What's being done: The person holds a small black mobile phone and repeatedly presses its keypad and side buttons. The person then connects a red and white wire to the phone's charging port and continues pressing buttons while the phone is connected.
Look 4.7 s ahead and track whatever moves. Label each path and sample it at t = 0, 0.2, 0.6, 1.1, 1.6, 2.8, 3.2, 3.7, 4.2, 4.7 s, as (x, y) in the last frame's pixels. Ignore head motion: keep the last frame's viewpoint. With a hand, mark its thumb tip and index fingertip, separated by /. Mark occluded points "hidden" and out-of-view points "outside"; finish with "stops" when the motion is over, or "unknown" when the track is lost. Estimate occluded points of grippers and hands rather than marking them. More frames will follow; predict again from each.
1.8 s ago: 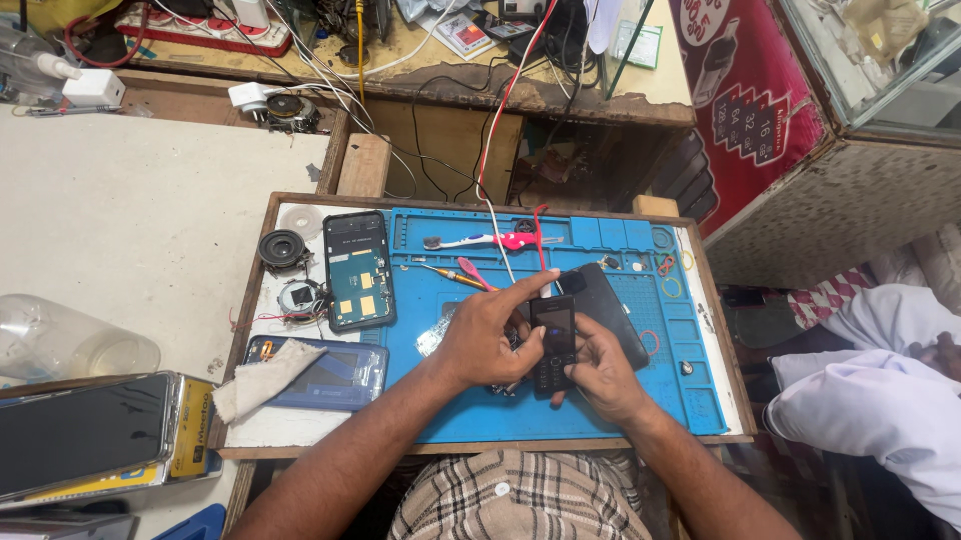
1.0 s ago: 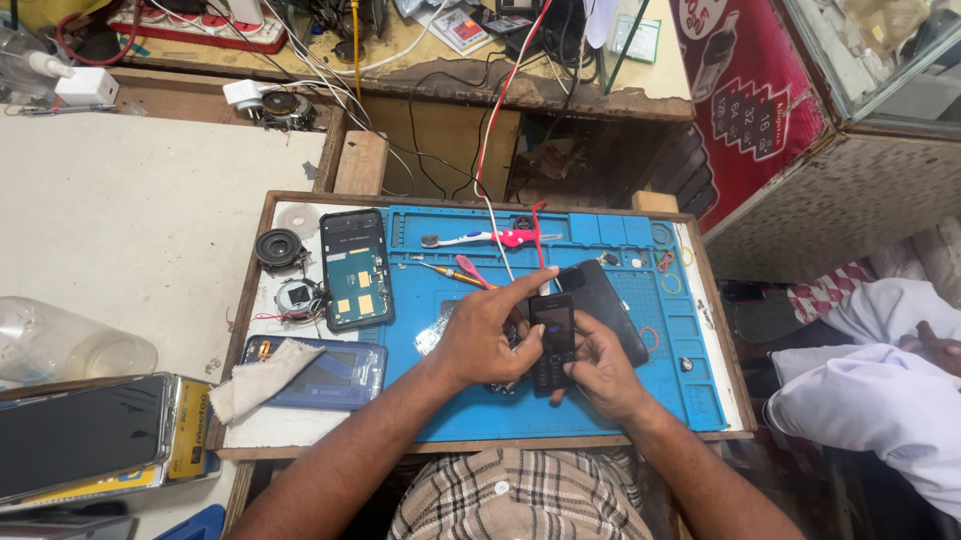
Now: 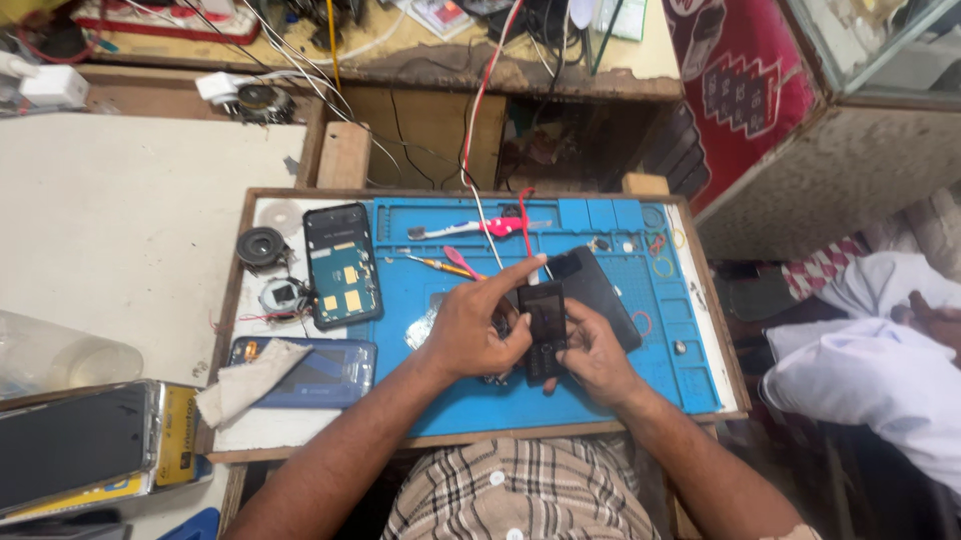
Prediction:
small black keypad phone: (544, 332) (546, 333) (544, 328) (544, 327) (547, 319) (524, 298) (529, 304) (531, 304) (530, 302) (524, 302)
left hand: (526, 324)/(540, 255) (524, 325)/(541, 256) (523, 322)/(539, 254) (521, 322)/(538, 253) (520, 329)/(511, 231) (546, 332)/(533, 273) (549, 337)/(537, 274) (554, 341)/(529, 256) (546, 339)/(523, 255) (534, 334)/(520, 251)
right hand: (562, 357)/(535, 303) (566, 357)/(537, 307) (566, 353)/(534, 306) (565, 352)/(535, 306) (563, 351)/(544, 293) (560, 366)/(543, 284) (558, 360)/(547, 286) (558, 361)/(550, 289) (556, 364)/(549, 295) (548, 361)/(533, 291)

